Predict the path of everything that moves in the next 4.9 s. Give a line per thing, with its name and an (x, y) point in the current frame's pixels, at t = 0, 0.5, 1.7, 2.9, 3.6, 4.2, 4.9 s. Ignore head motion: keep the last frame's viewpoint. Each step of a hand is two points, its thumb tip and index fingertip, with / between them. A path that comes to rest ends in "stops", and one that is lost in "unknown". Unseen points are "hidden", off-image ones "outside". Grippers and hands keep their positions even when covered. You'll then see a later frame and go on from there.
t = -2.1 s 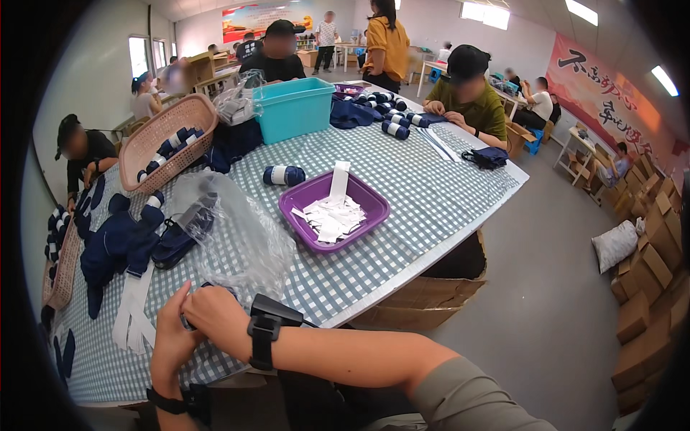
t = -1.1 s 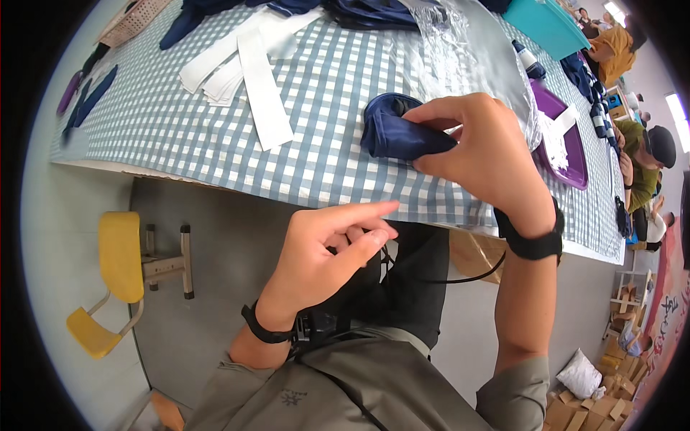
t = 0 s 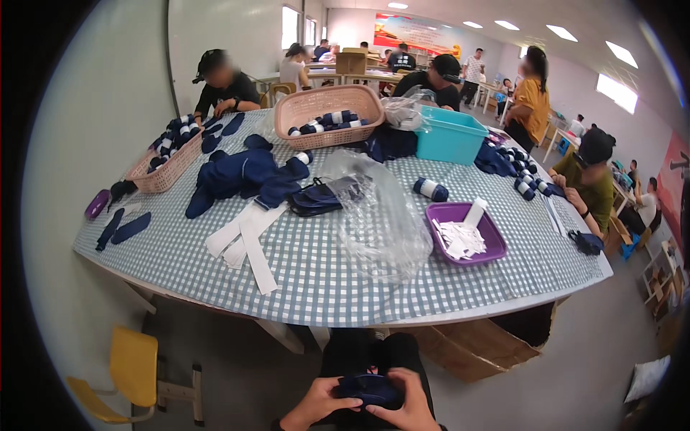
rolled navy fabric bundle: (369, 390) (377, 403) (383, 424) outside stops
left hand: (359, 399)/(363, 387) (369, 411)/(373, 401) (378, 423)/(381, 417) outside/(379, 428) outside/(376, 430) outside/(376, 424) outside
right hand: (372, 408)/(384, 381) (376, 418)/(376, 410) (385, 430)/(387, 416) outside/(384, 429) outside/(383, 430) outside/(388, 425) outside

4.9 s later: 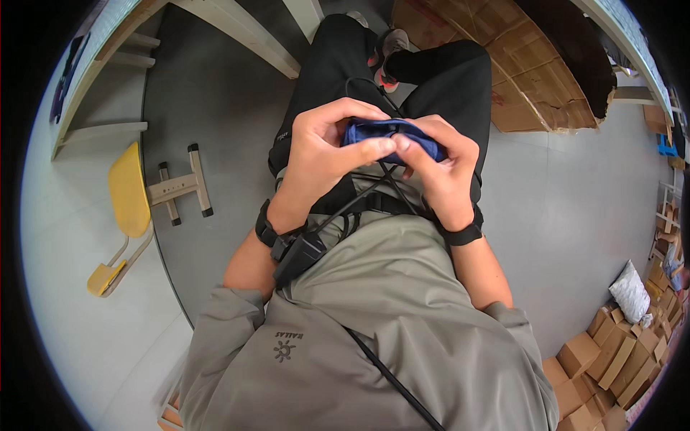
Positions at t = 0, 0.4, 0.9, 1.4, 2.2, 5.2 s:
rolled navy fabric bundle: (394, 140) (393, 142) (394, 150) (392, 150) (392, 151) (349, 104)
left hand: (384, 136)/(387, 119) (380, 131)/(387, 119) (372, 135)/(380, 126) (380, 154)/(384, 129) (392, 165)/(394, 137) (342, 110)/(347, 93)
right hand: (394, 146)/(396, 125) (402, 140)/(398, 120) (388, 159)/(394, 127) (395, 150)/(398, 131) (403, 154)/(400, 137) unknown

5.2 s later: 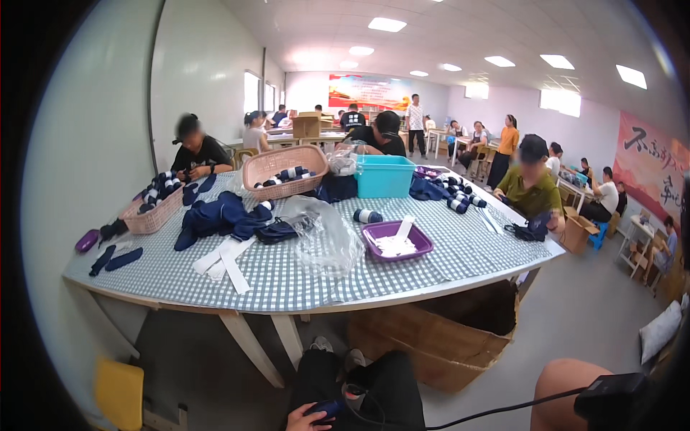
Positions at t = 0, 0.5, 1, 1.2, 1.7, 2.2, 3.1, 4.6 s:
rolled navy fabric bundle: (325, 409) (324, 409) (325, 407) (318, 415) (281, 421) (243, 422) (253, 422) (293, 413)
white paper label strip: (234, 272) (234, 272) (234, 272) (234, 272) (234, 272) (233, 273) (229, 283) (286, 384)
left hand: (321, 413)/(322, 403) (319, 414)/(318, 404) (319, 412)/(319, 401) (315, 419)/(315, 408) (282, 426)/(279, 414) (246, 427)/(239, 417) (256, 426)/(250, 415) (282, 418)/(286, 402)

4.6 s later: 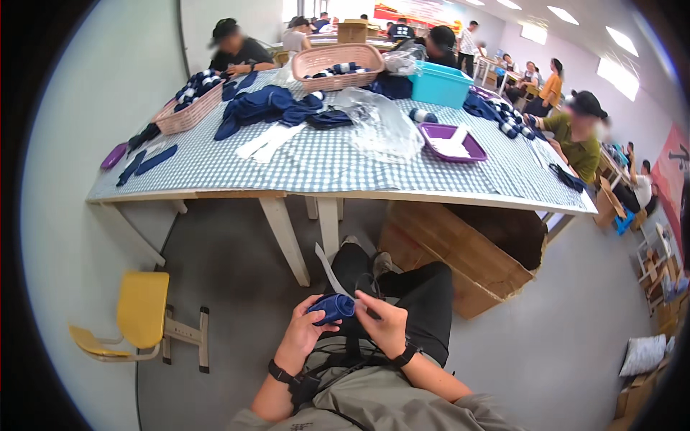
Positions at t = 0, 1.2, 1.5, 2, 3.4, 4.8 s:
rolled navy fabric bundle: (331, 309) (396, 340) (392, 332) (400, 335) (384, 338) (386, 308)
white paper label strip: (331, 276) (439, 294) (436, 297) (420, 297) (423, 324) (417, 280)
left hand: (320, 313)/(325, 297) (378, 344)/(397, 320) (380, 326)/(398, 305) (394, 334)/(401, 322) (383, 341)/(391, 323) (382, 319)/(369, 272)
right hand: (357, 307)/(359, 291) (430, 303)/(433, 300) (423, 309)/(425, 306) (427, 309)/(426, 278) (413, 334)/(407, 320) (392, 315)/(391, 306)

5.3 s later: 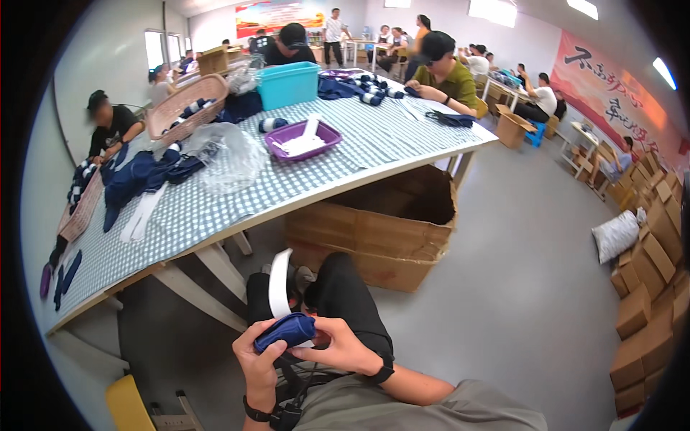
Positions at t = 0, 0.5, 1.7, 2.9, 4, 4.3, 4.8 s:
rolled navy fabric bundle: (285, 332) (282, 338) (295, 334) (298, 327) (302, 324) (304, 323) (309, 323)
white paper label strip: (278, 293) (269, 307) (274, 299) (299, 289) (278, 284) (279, 285) (284, 302)
left hand: (280, 345)/(272, 323) (282, 351)/(274, 329) (296, 342)/(289, 320) (298, 342)/(285, 308) (297, 326)/(298, 320) (301, 324)/(300, 320) (300, 324)/(301, 314)
right hand: (294, 350)/(289, 331) (289, 355)/(287, 339) (303, 350)/(299, 336) (305, 345)/(303, 336) (309, 334)/(304, 326) (310, 332)/(306, 326) (312, 334)/(312, 343)

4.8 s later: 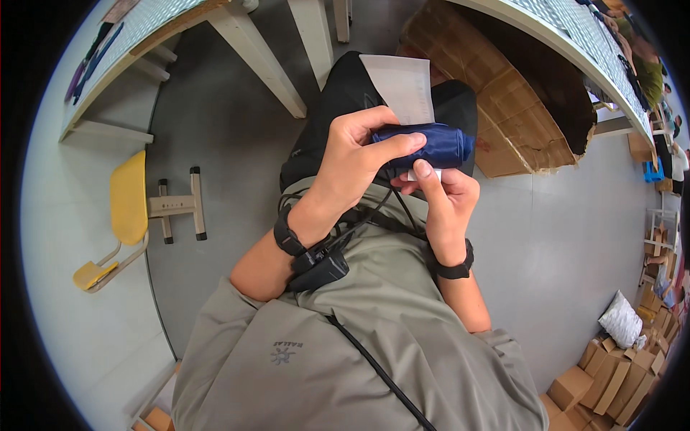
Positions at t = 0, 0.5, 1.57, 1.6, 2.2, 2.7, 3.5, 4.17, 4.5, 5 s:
rolled navy fabric bundle: (424, 145) (423, 144) (418, 182) (417, 184) (418, 161) (412, 168) (401, 162) (399, 163) (403, 167) (393, 173)
white paper label strip: (405, 97) (408, 95) (433, 140) (430, 141) (433, 137) (408, 183) (414, 142) (399, 167) (413, 149) (388, 175)
left hand: (413, 140)/(419, 128) (414, 136)/(416, 137) (415, 172)/(419, 172) (414, 174)/(419, 173) (418, 167)/(417, 151) (407, 161)/(414, 154) (400, 151)/(405, 146) (398, 160)/(403, 147) (404, 160)/(408, 154) (388, 158)/(392, 159)
right hand: (419, 163)/(406, 174) (427, 156)/(409, 167) (415, 187)/(431, 167) (417, 188)/(432, 170) (427, 162)/(435, 156) (416, 181)/(419, 159) (413, 160)/(416, 150) (414, 163)/(418, 154) (416, 161)/(423, 156) (397, 181)/(405, 165)

